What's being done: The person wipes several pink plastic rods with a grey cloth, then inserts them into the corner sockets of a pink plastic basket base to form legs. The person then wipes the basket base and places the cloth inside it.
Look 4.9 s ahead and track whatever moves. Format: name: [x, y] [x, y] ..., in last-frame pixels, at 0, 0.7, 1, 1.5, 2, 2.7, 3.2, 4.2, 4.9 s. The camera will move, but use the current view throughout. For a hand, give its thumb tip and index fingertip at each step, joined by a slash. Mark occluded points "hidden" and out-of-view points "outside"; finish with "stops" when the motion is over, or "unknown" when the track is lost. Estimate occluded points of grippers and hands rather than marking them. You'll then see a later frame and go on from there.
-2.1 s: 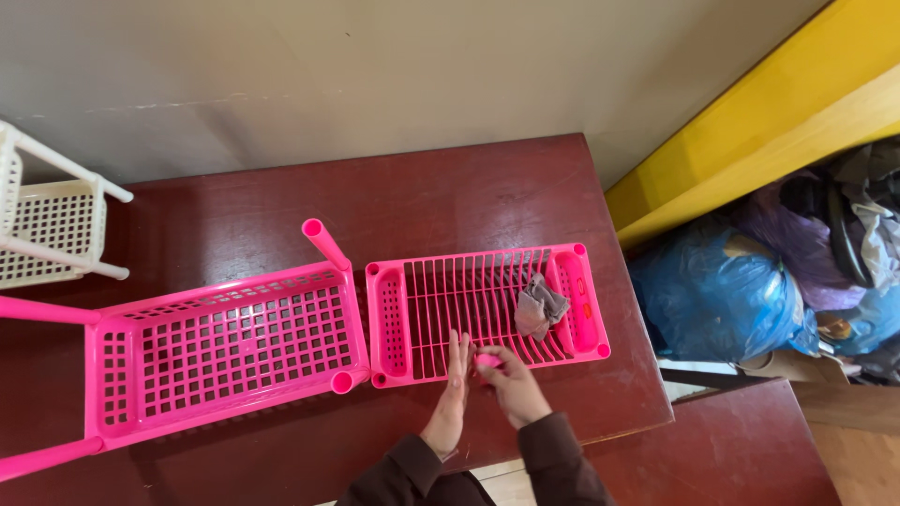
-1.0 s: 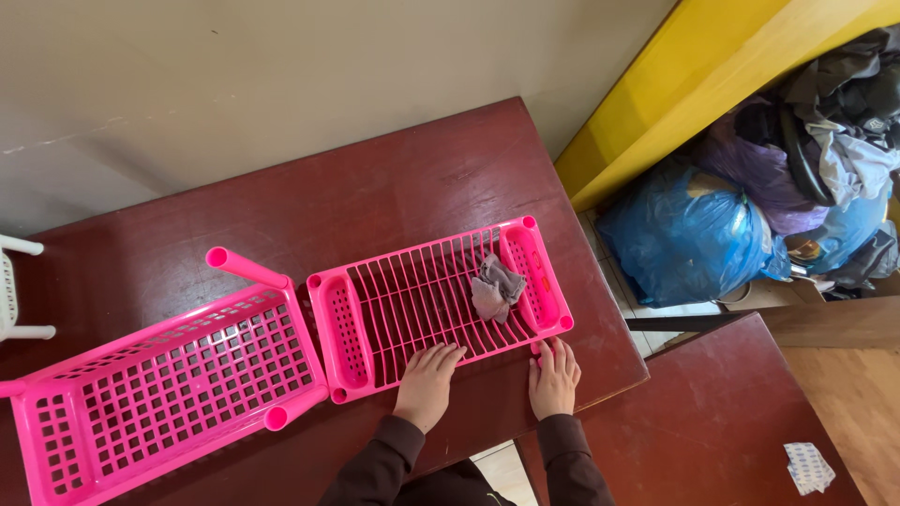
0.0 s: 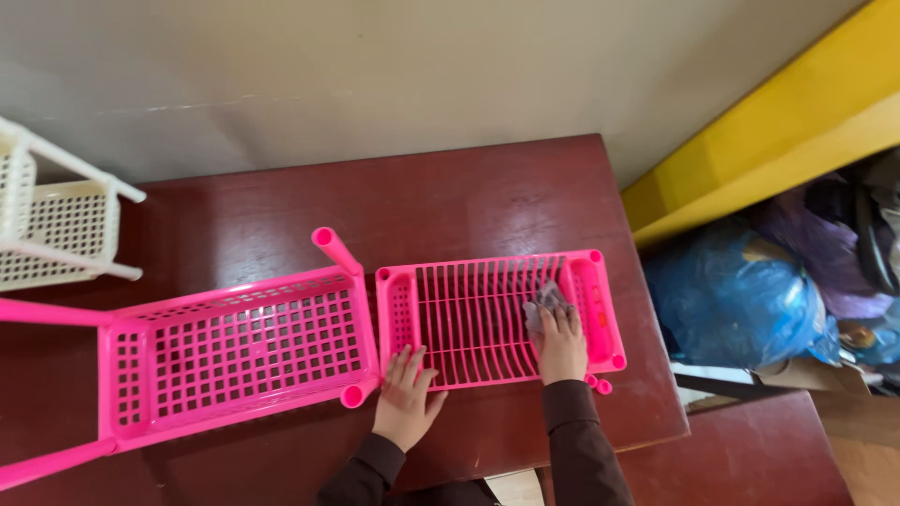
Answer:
grey cloth: [546, 306] [529, 313] [521, 317] [478, 382] [449, 372] [463, 379] [451, 393] [452, 357] [582, 322]
left hand: [441, 391]/[432, 373] [439, 399]/[426, 383] [451, 396]/[438, 368] [460, 406]/[455, 385] [421, 359]/[461, 367] [451, 397]/[459, 366] [430, 356]/[458, 352] [428, 364]/[445, 340] [425, 358]/[392, 323]
right hand: [538, 336]/[543, 305] [537, 328]/[533, 318] [539, 336]/[531, 319] [505, 375]/[488, 344] [465, 428]/[444, 424] [475, 356]/[514, 305] [459, 415]/[452, 370] [473, 381]/[462, 363] [585, 332]/[602, 323]

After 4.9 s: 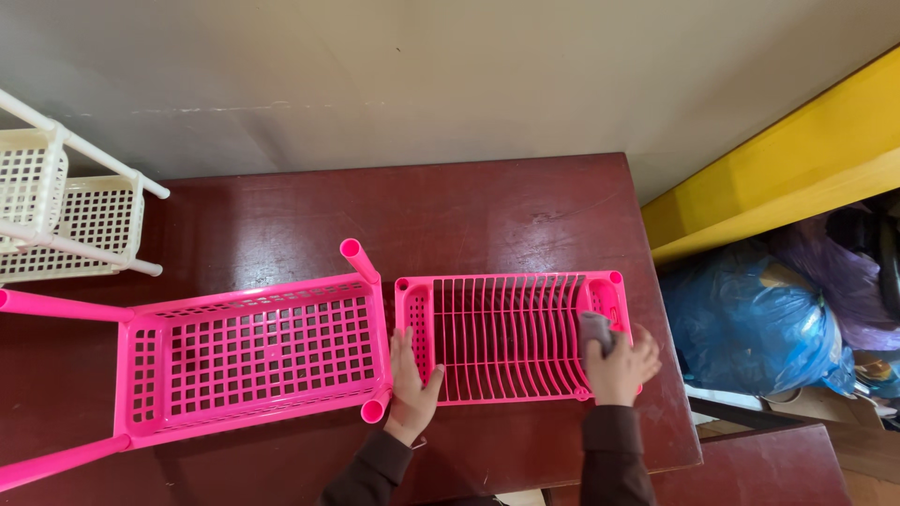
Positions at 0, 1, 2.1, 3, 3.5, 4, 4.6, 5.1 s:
grey cloth: [595, 336] [630, 324] [470, 321] [477, 371] [493, 332] [517, 305] [549, 298] [559, 353]
left hand: [438, 366]/[406, 330] [424, 358]/[408, 324] stops
right hand: [598, 346]/[615, 338] [636, 328]/[643, 317] [476, 347]/[464, 331] [489, 390]/[464, 365] [501, 354]/[480, 339] [530, 330]/[509, 307] [565, 328]/[547, 303] [585, 354]/[566, 339]

